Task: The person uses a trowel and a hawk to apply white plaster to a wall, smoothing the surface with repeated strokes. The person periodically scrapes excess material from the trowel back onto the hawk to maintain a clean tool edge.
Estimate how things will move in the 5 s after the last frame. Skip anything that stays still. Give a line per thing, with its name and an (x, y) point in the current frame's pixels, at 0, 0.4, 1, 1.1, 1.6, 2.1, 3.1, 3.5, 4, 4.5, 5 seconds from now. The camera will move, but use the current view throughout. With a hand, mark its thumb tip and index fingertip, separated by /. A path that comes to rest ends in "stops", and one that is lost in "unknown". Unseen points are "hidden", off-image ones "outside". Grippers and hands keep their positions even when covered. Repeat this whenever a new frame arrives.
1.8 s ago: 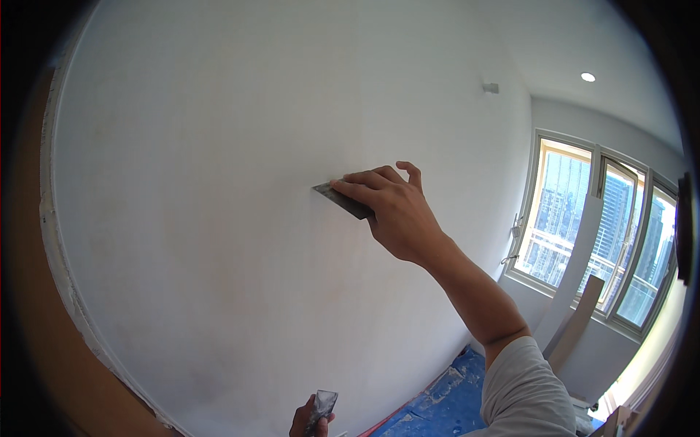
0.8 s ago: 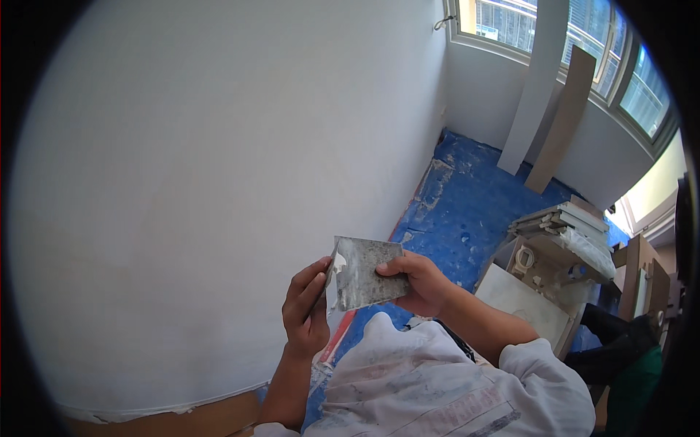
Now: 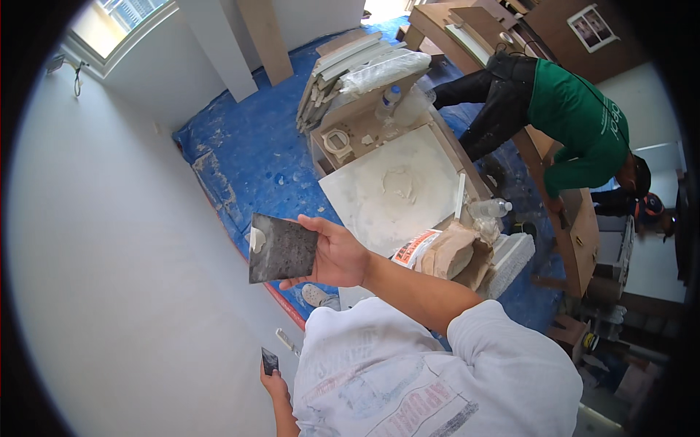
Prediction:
flat metal scraper blade: (282, 249) (408, 198) (398, 208) (402, 198) (390, 235) (342, 205) outside outside outside hidden hidden
dark metal scraper blade (hawk): (270, 362) (249, 347) (273, 343) (270, 337) (281, 315) (295, 256) outside outside outside outside outside
left hand: (275, 371)/(263, 358) (255, 359)/(247, 342) (274, 354)/(270, 337) (273, 349)/(269, 331) (286, 323)/(277, 308) (279, 268)/(284, 252) outside outside outside outside outside
right hand: (306, 211)/(267, 225) (405, 201)/(406, 200) (395, 212)/(397, 207) (398, 203)/(400, 198) (388, 237)/(388, 235) (382, 193)/(337, 187) outside outside outside unknown

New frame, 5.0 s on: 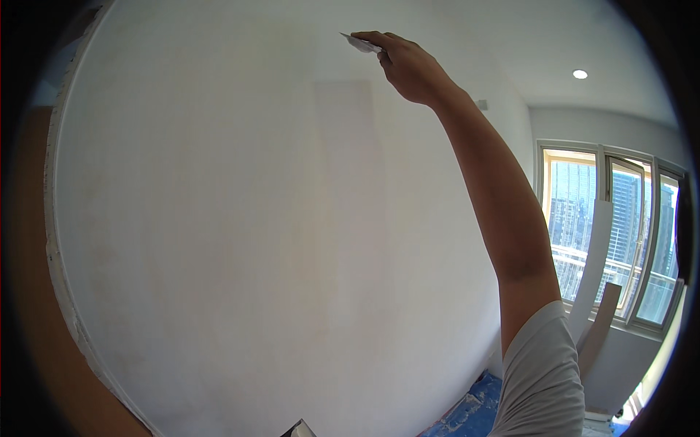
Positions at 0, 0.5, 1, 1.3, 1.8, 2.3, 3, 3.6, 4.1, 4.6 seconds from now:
flat metal scraper blade: (362, 43) (322, 32) (322, 65) (323, 112) (327, 220) (332, 322) (314, 404) (324, 48) (303, 119) (323, 311)
dark metal scraper blade (hawk): (299, 430) (286, 433) (293, 429) (287, 431) (284, 436) outside (295, 408) (287, 420) (286, 428) (288, 428)
left hand: outside outside outside/(287, 436) (273, 436)/(285, 430) (269, 433)/(282, 430) (270, 436)/(284, 433) (277, 406)/(289, 398) (273, 429)/(282, 419) (271, 429)/(282, 417) outside/(274, 420)
right hand: (385, 53)/(360, 38) (354, 44)/(328, 26) (351, 80)/(319, 57) (349, 129)/(316, 99) (345, 243)/(312, 205) (344, 341)/(315, 313) (321, 419)/(301, 405) (335, 59)/(319, 45) (335, 129)/(306, 114) (344, 327)/(309, 301)

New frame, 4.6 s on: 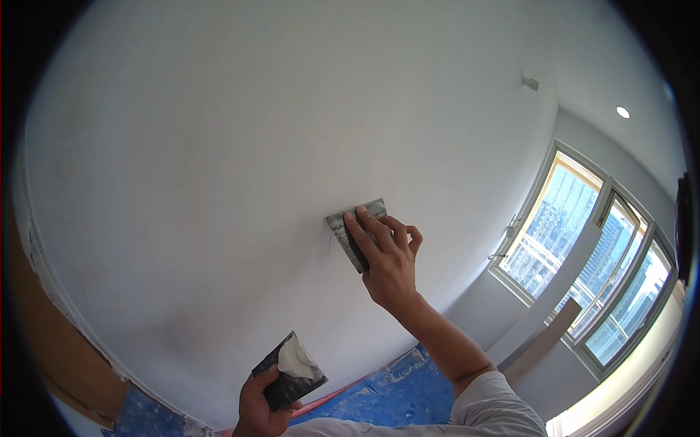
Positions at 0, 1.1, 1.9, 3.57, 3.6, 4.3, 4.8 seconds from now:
flat metal scraper blade: (358, 232) (363, 320) (478, 118) (426, 153) (423, 163) (374, 275) (373, 319)
dark metal scraper blade (hawk): (289, 371) (314, 359) (296, 355) (293, 366) (293, 366) (307, 358) (340, 326)
left hand: (283, 387)/(270, 360) (290, 353)/(308, 337) (271, 350)/(284, 332) (277, 357)/(290, 351) (277, 357)/(291, 352) (293, 348)/(304, 341) (317, 318)/(333, 305)
right hand: (373, 256)/(349, 217) (375, 329)/(348, 322) (489, 134)/(471, 104) (436, 176)/(422, 129) (434, 187)/(419, 141) (379, 295)/(366, 266) (373, 335)/(370, 307)

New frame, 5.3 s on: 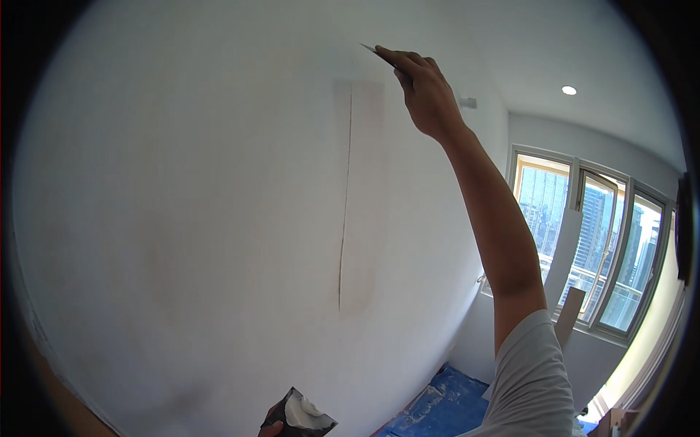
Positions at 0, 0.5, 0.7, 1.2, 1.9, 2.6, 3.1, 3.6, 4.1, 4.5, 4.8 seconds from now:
flat metal scraper blade: (383, 57) (365, 45) (361, 131) (354, 305) (379, 375) (371, 375) (399, 317) (428, 84) (394, 33) (392, 49) (395, 120)
dark metal scraper blade (hawk): (299, 416) (289, 427) (295, 428) (302, 429) (317, 402) (329, 401) (299, 381) (318, 414) (301, 405) (306, 409) (314, 417)
left hand: (277, 423)/(288, 402) (270, 435)/(281, 417) (274, 429)/(285, 413) (277, 428)/(290, 410) (285, 396)/(307, 384) (308, 382)/(330, 373) (269, 370)/(287, 355) (297, 420)/(313, 413) (288, 423)/(304, 417) (288, 417)/(304, 413) (292, 414)/(308, 411)
right hand: (405, 73)/(384, 53) (390, 66)/(366, 40) (388, 152)/(360, 116) (371, 327)/(345, 295) (385, 383)/(378, 358) (390, 384)/(368, 389) (411, 332)/(396, 316) (442, 97)/(428, 79) (412, 41)/(396, 25) (407, 64)/(406, 49) (411, 139)/(393, 109)

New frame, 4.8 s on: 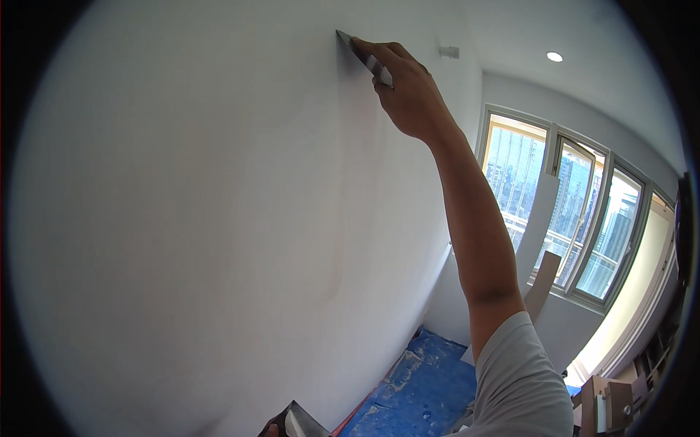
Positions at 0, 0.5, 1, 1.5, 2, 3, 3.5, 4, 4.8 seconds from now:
flat metal scraper blade: (364, 58) (349, 234) (344, 314) (400, 9) (342, 9) (339, 337) (358, 374) (358, 424) (393, 384)
dark metal scraper blade (hawk): (294, 423) (294, 435) outside (286, 422) outside (304, 411) (328, 396) (335, 416) (333, 395)
left hand: (270, 425)/(286, 415) (269, 428)/(286, 419) (272, 429)/(286, 421) (269, 435)/(285, 425) outside/(266, 436) (274, 408)/(290, 395) (293, 396)/(314, 377) (337, 432)/(341, 408) (312, 399)/(324, 379)
right hand: (385, 83)/(361, 46) (371, 261)/(345, 217) (357, 332)/(336, 309) (417, 41)/(402, 5) (380, 30)/(365, 3) (358, 348)/(332, 327) (358, 381)/(342, 367) (365, 411)/(345, 412) (380, 390)/(397, 393)

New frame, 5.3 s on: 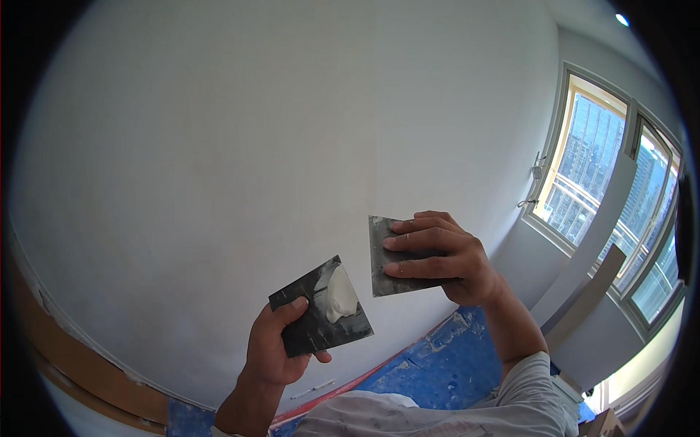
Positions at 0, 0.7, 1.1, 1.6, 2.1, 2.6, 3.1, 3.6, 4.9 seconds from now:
flat metal scraper blade: (405, 256) (418, 27) outside outside (360, 80) (374, 179) (364, 268) (386, 258) outside
dark metal scraper blade (hawk): (320, 308) (322, 331) (319, 338) (298, 344) (295, 351) (302, 351) (308, 305) (308, 290) (300, 326)
left hand: (293, 300)/(320, 287) (304, 332)/(314, 323) (302, 365)/(313, 356) (280, 359)/(293, 353) (281, 355)/(293, 349) (286, 345)/(299, 339) (283, 301)/(308, 285) (286, 285)/(307, 267) (282, 334)/(299, 327)
right hand: (409, 277)/(384, 278) (454, 44)/(420, 22) outside outside (392, 106)/(348, 58) (391, 197)/(362, 161) (374, 288)/(341, 273) (411, 274)/(376, 272) outside

